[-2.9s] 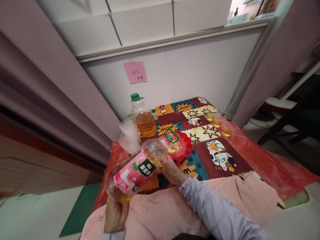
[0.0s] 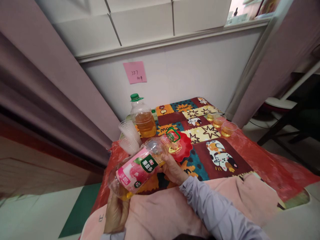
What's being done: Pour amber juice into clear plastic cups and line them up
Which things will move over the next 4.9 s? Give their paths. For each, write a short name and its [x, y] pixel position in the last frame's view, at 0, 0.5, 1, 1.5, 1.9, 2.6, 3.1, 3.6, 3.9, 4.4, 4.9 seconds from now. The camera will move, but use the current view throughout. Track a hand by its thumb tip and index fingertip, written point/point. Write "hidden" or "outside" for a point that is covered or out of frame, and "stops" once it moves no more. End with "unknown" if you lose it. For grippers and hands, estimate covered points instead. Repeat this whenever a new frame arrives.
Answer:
juice bottle with pink label: [141, 167] [141, 167] [141, 167] [141, 167] [141, 167] [140, 168] [141, 167] [140, 168] [140, 169] [138, 170] [134, 173]
left hand: [119, 181]/[118, 170] [118, 181]/[118, 171] [119, 181]/[119, 171] [119, 181]/[119, 171] [119, 181]/[119, 172] [118, 181]/[118, 172] [118, 181]/[119, 172] [106, 190]/[121, 170] [110, 190]/[121, 169] [124, 186]/[104, 166] [129, 196]/[119, 160]
right hand: [161, 154]/[154, 147] [161, 153]/[154, 146] [161, 153]/[154, 147] [161, 153]/[154, 148] [160, 153]/[155, 146] [160, 154]/[154, 148] [160, 154]/[155, 148] [158, 156]/[156, 146] [156, 160]/[157, 145] [148, 172]/[155, 146] [148, 190]/[146, 149]

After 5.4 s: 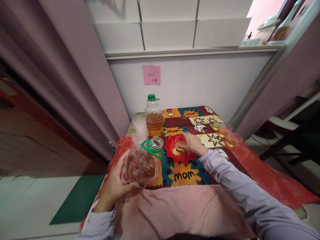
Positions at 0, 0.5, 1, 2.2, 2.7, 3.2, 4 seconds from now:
juice bottle with pink label: [141, 165] [143, 164] [146, 164] [147, 165] [146, 168] [149, 168] [150, 168]
clear plastic cup: [180, 145] [198, 138] [242, 148] [244, 151] stops
clear plastic cup: hidden hidden hidden hidden hidden [138, 127] [137, 112]
left hand: [139, 183]/[129, 152] [144, 180]/[132, 150] [145, 180]/[135, 149] [147, 184]/[135, 151] [145, 188]/[132, 153] [146, 190]/[135, 154] [147, 190]/[135, 154]
right hand: [178, 146]/[181, 136] [195, 139]/[200, 127] [238, 146]/[251, 139] [231, 138]/[240, 129] [149, 140]/[148, 141] [141, 126]/[139, 125] [141, 113]/[141, 113]

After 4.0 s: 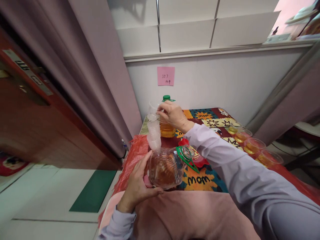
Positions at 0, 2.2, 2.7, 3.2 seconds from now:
clear plastic cup: [154, 111] [198, 146] stops
right hand: [158, 113]/[157, 113] [184, 174]/[177, 144] [184, 172]/[180, 146] [183, 168]/[179, 146]

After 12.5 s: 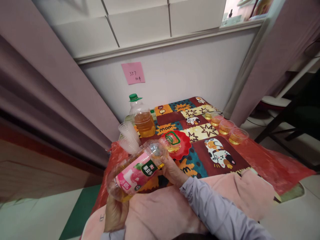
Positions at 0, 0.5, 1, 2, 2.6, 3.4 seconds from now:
juice bottle with pink label: [138, 171] [140, 170] [137, 174] [128, 173] [129, 173] [132, 172]
clear plastic cup: [171, 142] [171, 142] [171, 142] [173, 144] [178, 140] [254, 149]
right hand: [160, 156]/[157, 146] [158, 161]/[159, 145] [149, 176]/[154, 145] [171, 147]/[174, 132] [175, 142]/[179, 131] [246, 146]/[259, 142]

